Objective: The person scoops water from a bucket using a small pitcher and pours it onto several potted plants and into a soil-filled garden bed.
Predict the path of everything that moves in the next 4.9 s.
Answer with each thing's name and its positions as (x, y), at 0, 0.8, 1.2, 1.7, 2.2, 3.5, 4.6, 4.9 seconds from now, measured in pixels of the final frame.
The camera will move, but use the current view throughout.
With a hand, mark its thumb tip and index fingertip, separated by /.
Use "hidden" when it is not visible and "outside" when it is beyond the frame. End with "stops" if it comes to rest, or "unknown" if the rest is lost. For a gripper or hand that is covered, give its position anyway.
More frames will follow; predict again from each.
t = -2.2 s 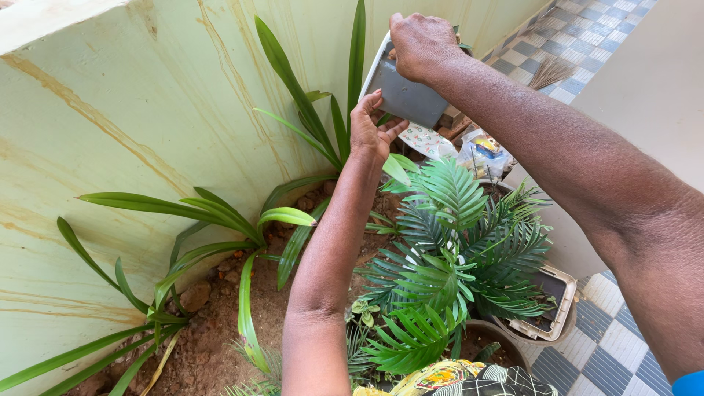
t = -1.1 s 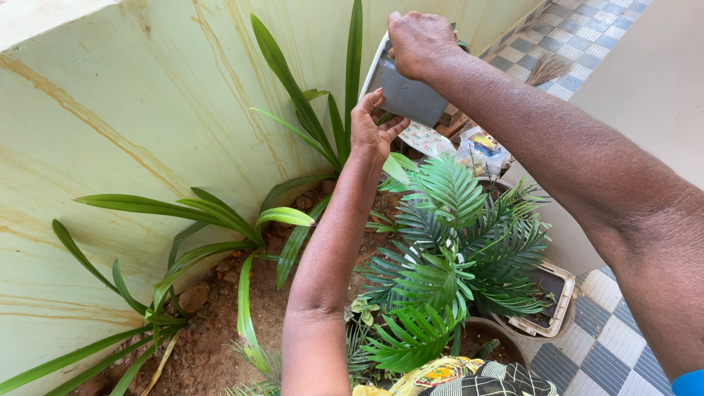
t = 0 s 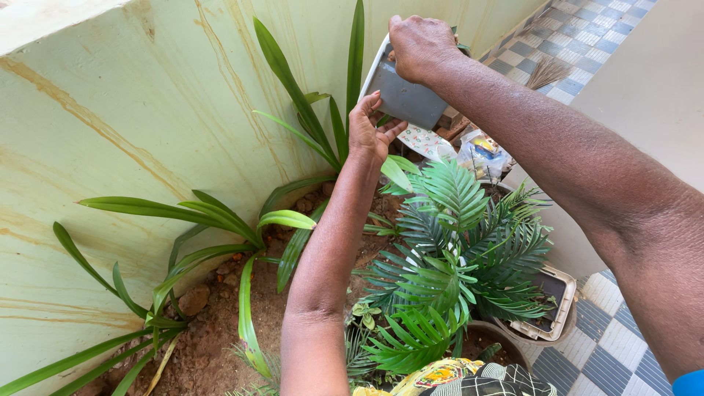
gray plastic pitcher with white rim: (407, 87) (409, 90) (409, 101) (398, 99) (401, 96) (411, 94) (414, 91) (415, 84)
left hand: (373, 94)/(382, 96) (372, 94)/(359, 96) (370, 97)/(367, 107) (363, 97)/(359, 107) (365, 97)/(361, 106) (369, 94)/(371, 103) (373, 90)/(371, 96) (373, 88)/(371, 95)
right hand: (400, 59)/(405, 35) (402, 59)/(408, 35) (398, 78)/(405, 50) (439, 67)/(436, 79) (423, 67)/(418, 50) (404, 68)/(388, 53) (415, 65)/(399, 47) (410, 58)/(410, 25)

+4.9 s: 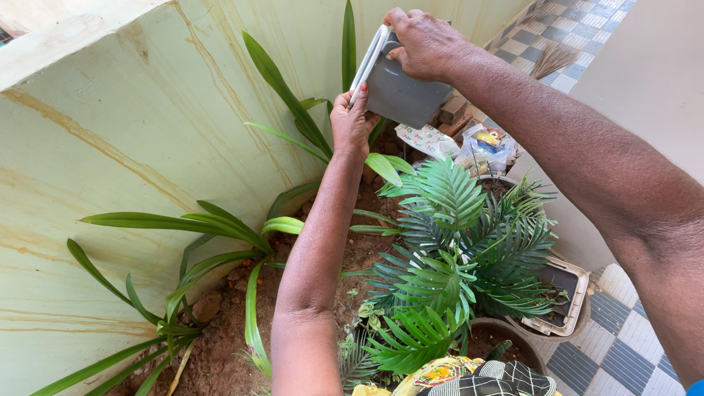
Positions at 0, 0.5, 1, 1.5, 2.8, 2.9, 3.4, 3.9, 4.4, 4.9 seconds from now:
gray plastic pitcher with white rim: (404, 79) (409, 79) (406, 67) (411, 59) (411, 116) stops
left hand: (362, 86)/(361, 93) (367, 88)/(361, 87) (365, 76)/(360, 73) (374, 71)/(367, 71) (380, 133)/(373, 131) stops
right hand: (395, 54)/(393, 21) (400, 50)/(397, 26) (393, 37)/(387, 14) (400, 34)/(388, 10) (399, 106)/(392, 82) stops

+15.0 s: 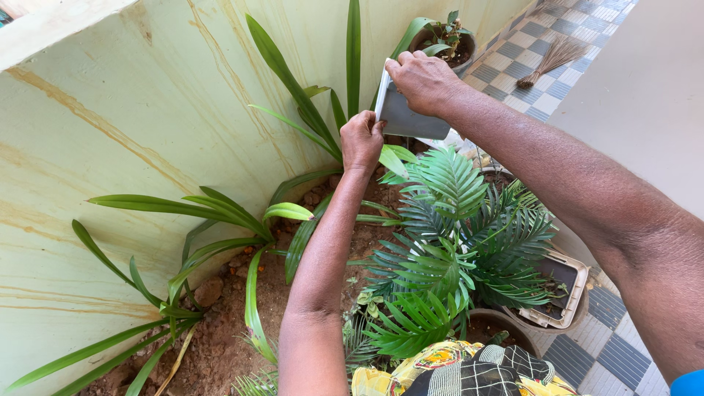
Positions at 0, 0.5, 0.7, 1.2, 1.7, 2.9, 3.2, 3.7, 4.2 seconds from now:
gray plastic pitcher with white rim: (414, 102) (414, 103) (414, 102) (414, 101) (416, 102) (416, 104) (420, 96) (427, 89) (429, 84)
left hand: (382, 122)/(376, 120) (383, 122)/(376, 120) (382, 122)/(377, 120) (382, 122)/(377, 119) (383, 120)/(378, 118) (397, 111)/(387, 114) (400, 114)/(372, 103) (418, 116)/(408, 109) (419, 113)/(411, 108)
right hand: (406, 92)/(398, 71) (407, 91)/(397, 70) (406, 90)/(398, 70) (411, 91)/(399, 68) (409, 90)/(398, 65) (421, 102)/(422, 80) (424, 94)/(422, 74) (426, 92)/(418, 73) (431, 87)/(412, 68)

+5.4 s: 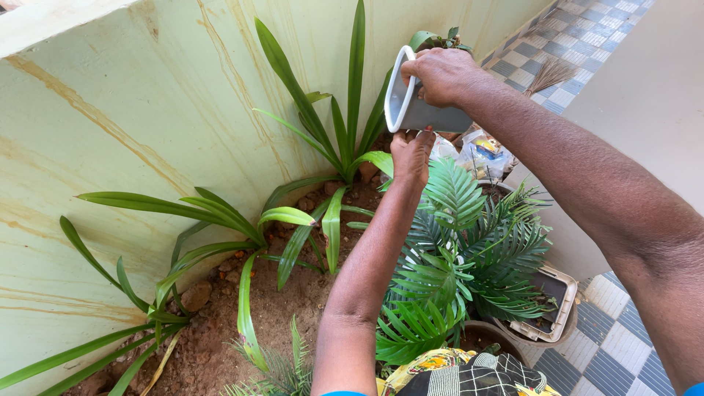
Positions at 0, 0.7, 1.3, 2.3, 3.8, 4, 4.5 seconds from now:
gray plastic pitcher with white rim: (430, 96) (432, 111) stops
left hand: (429, 131)/(413, 118) (439, 143)/(418, 128) (435, 138)/(416, 126) (435, 138)/(423, 128) stops
right hand: (428, 99)/(411, 83) (432, 92)/(420, 66) (432, 74)/(428, 48) (427, 77)/(422, 51) stops

